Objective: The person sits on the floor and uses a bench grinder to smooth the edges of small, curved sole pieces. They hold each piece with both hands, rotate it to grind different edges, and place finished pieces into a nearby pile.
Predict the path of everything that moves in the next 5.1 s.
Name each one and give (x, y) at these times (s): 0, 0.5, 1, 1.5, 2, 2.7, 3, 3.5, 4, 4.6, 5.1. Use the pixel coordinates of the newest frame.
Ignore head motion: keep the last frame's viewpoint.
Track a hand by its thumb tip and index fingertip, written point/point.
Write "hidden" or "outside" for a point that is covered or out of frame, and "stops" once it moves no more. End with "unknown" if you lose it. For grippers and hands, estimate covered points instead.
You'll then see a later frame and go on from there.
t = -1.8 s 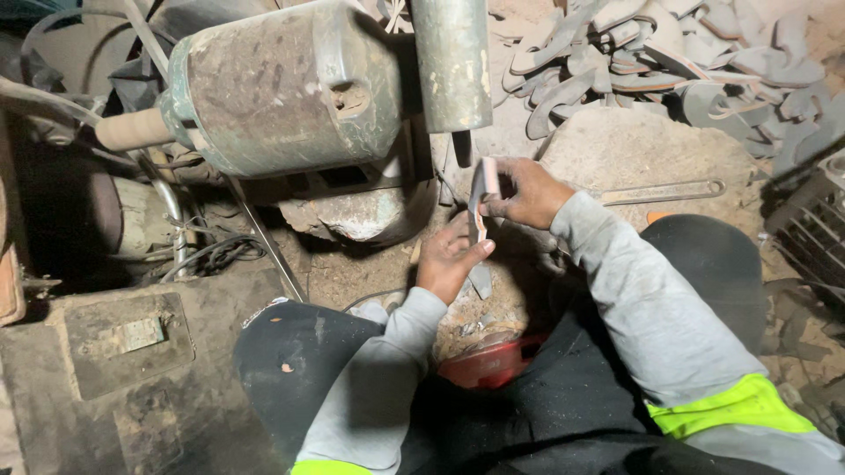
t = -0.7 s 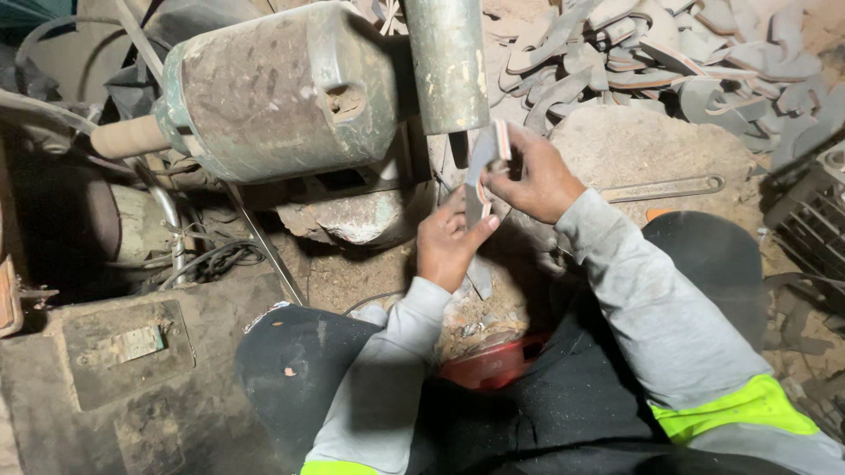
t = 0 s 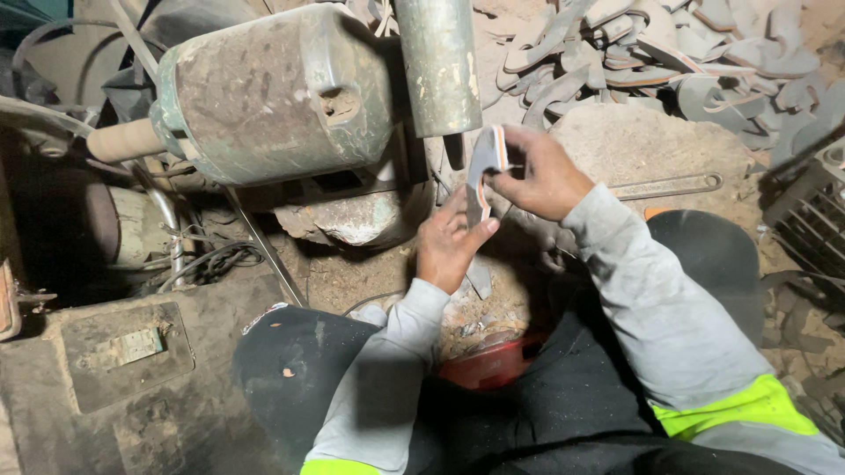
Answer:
curved grey sole piece with orange-striped edge: (482, 169) (474, 205) (476, 173) (459, 200) (469, 220) (477, 186) (489, 151) (476, 163) (474, 168) (487, 166) (476, 163)
left hand: (493, 225)/(470, 184) (496, 243)/(479, 212) (496, 226)/(471, 189) (469, 243)/(435, 212) (432, 252)/(419, 222) (477, 235)/(439, 200) (497, 212)/(470, 170) (483, 198)/(483, 171) (482, 204)/(478, 174) (493, 219)/(465, 175) (486, 204)/(482, 174)
right hand: (489, 176)/(487, 153) (473, 199)/(473, 169) (481, 178)/(488, 156) (488, 214)/(480, 183) (507, 240)/(496, 228) (525, 195)/(516, 182) (499, 183)/(496, 151) (483, 159)/(488, 143) (481, 166)/(485, 151) (492, 179)/(492, 147) (482, 156)/(488, 135)

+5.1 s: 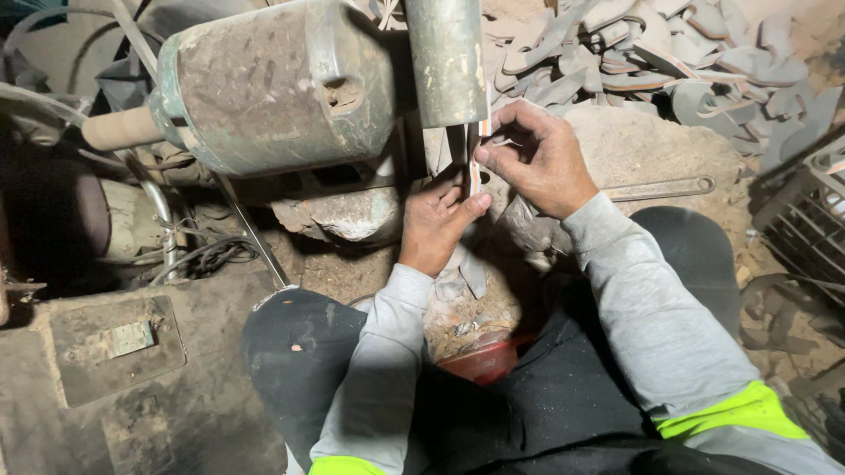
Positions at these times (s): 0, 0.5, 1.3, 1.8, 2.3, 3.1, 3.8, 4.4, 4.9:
curved grey sole piece with orange-striped edge: (475, 161) (455, 206) hidden hidden hidden hidden hidden hidden hidden
hook-shaped grey sole piece with orange-striped edge: hidden hidden hidden (432, 267) (444, 217) (488, 150) (469, 137) (469, 145) (529, 118)
left hand: (484, 202)/(481, 173) (475, 255)/(434, 209) (279, 430)/(251, 418) (238, 366)/(218, 352) (496, 287)/(484, 247) (515, 197)/(516, 198) (502, 184)/(515, 190) (524, 193)/(532, 203) (602, 133)/(603, 128)
right hand: (482, 154)/(488, 133) (473, 228)/(463, 204) (474, 263)/(470, 248) (434, 257)/(434, 252) (448, 236)/(450, 202) (492, 124)/(487, 111) (467, 115)/(485, 74) (467, 132)/(477, 84) (482, 143)/(488, 125)

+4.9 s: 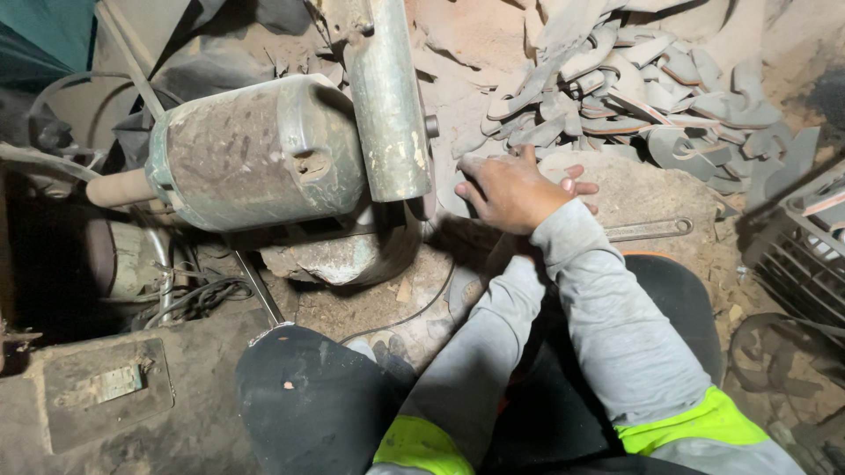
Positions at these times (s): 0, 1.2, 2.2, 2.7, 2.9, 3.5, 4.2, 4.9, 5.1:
hook-shaped grey sole piece with orange-striped edge: (508, 165) (462, 199) (472, 191) (482, 233) (482, 259) (469, 212) (466, 200) (465, 240) (481, 222)
left hand: (580, 178)/(583, 171) (518, 248)/(513, 261) (474, 246)/(469, 248) (463, 267)/(458, 262) (466, 252)/(461, 248) (465, 255)/(476, 261) (455, 241)/(470, 247) (448, 284)/(442, 276) (480, 273)/(475, 267)
right hand: (462, 190)/(469, 173) (456, 161)/(475, 150) (482, 165)/(474, 172) (498, 221)/(487, 188) (488, 260)/(477, 241) (463, 192)/(455, 187) (454, 177)/(463, 178) (482, 238)/(474, 232) (484, 214)/(480, 208)

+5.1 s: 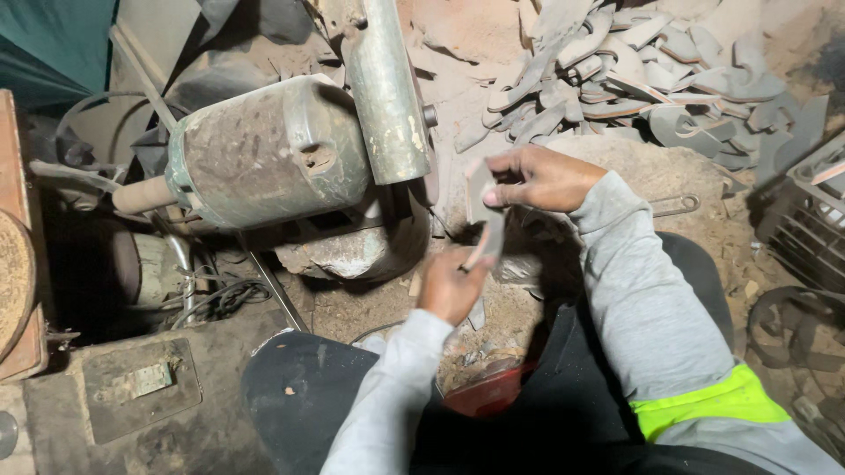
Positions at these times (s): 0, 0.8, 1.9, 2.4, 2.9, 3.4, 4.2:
hook-shaped grey sole piece with orange-striped edge: (486, 211) (480, 198) (467, 196) (475, 201) (467, 195) (469, 198) (463, 232)
left hand: (488, 262)/(483, 256) (548, 228)/(550, 244) (460, 231)/(450, 214) (498, 229)/(508, 221) (492, 218)/(509, 209) (492, 221)/(509, 211) (471, 277)/(470, 261)
right hand: (488, 202)/(484, 197) (465, 184)/(472, 181) (477, 182)/(471, 178) (471, 163)/(477, 163) (455, 153)/(470, 161) (455, 157)/(471, 163) (480, 214)/(473, 211)

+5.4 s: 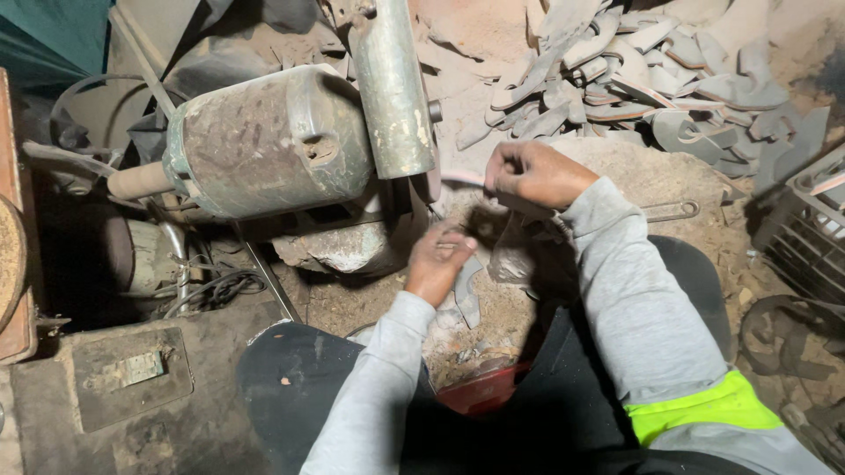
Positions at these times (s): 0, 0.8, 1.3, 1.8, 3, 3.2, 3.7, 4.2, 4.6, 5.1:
hook-shaped grey sole piece with orange-striped edge: (465, 182) (455, 159) (448, 171) (448, 180) (452, 204) (457, 217) (451, 201) (463, 224) (454, 206) (456, 208)
left hand: (475, 244)/(457, 220) (464, 212)/(465, 210) (460, 211)/(460, 211) (460, 220)/(459, 210) (468, 248)/(457, 215) (466, 262)/(445, 230) (465, 254)/(451, 215) (451, 258)/(435, 225) (475, 262)/(469, 226) (473, 258)/(455, 224)
right hand: (493, 185)/(495, 186) (462, 183)/(467, 166) (456, 187)/(457, 158) (456, 194)/(455, 170) (454, 211)/(456, 186) (469, 236)/(467, 208) (454, 217)/(460, 191) (481, 238)/(462, 212) (459, 219)/(465, 201) (462, 226)/(462, 205)

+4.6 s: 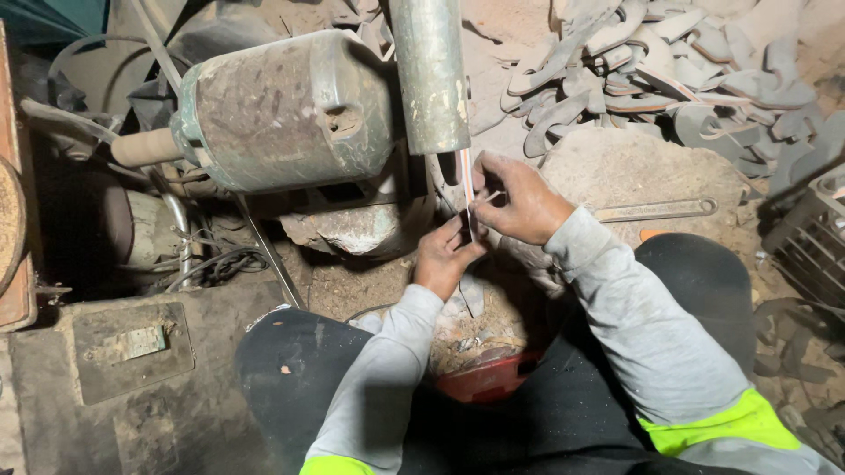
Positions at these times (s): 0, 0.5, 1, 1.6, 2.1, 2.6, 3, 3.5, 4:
hook-shaped grey sole piece with orange-striped edge: (467, 191) (470, 193) (484, 192) (469, 171) (474, 187) (490, 196) (478, 164) (471, 182) (483, 186)
left hand: (485, 250)/(479, 213) (483, 245)/(466, 210) (484, 239)/(456, 207) (479, 208)/(470, 183) (482, 240)/(462, 204) (500, 246)/(510, 231) (493, 218)/(484, 196) (479, 214)/(479, 184) (481, 235)/(466, 198)
right hand: (474, 204)/(481, 187) (478, 211)/(478, 190) (507, 190)/(498, 168) (477, 176)/(477, 141) (483, 207)/(481, 178) (501, 181)/(501, 143) (499, 176)/(499, 153) (475, 167)/(481, 147) (488, 201)/(491, 177)

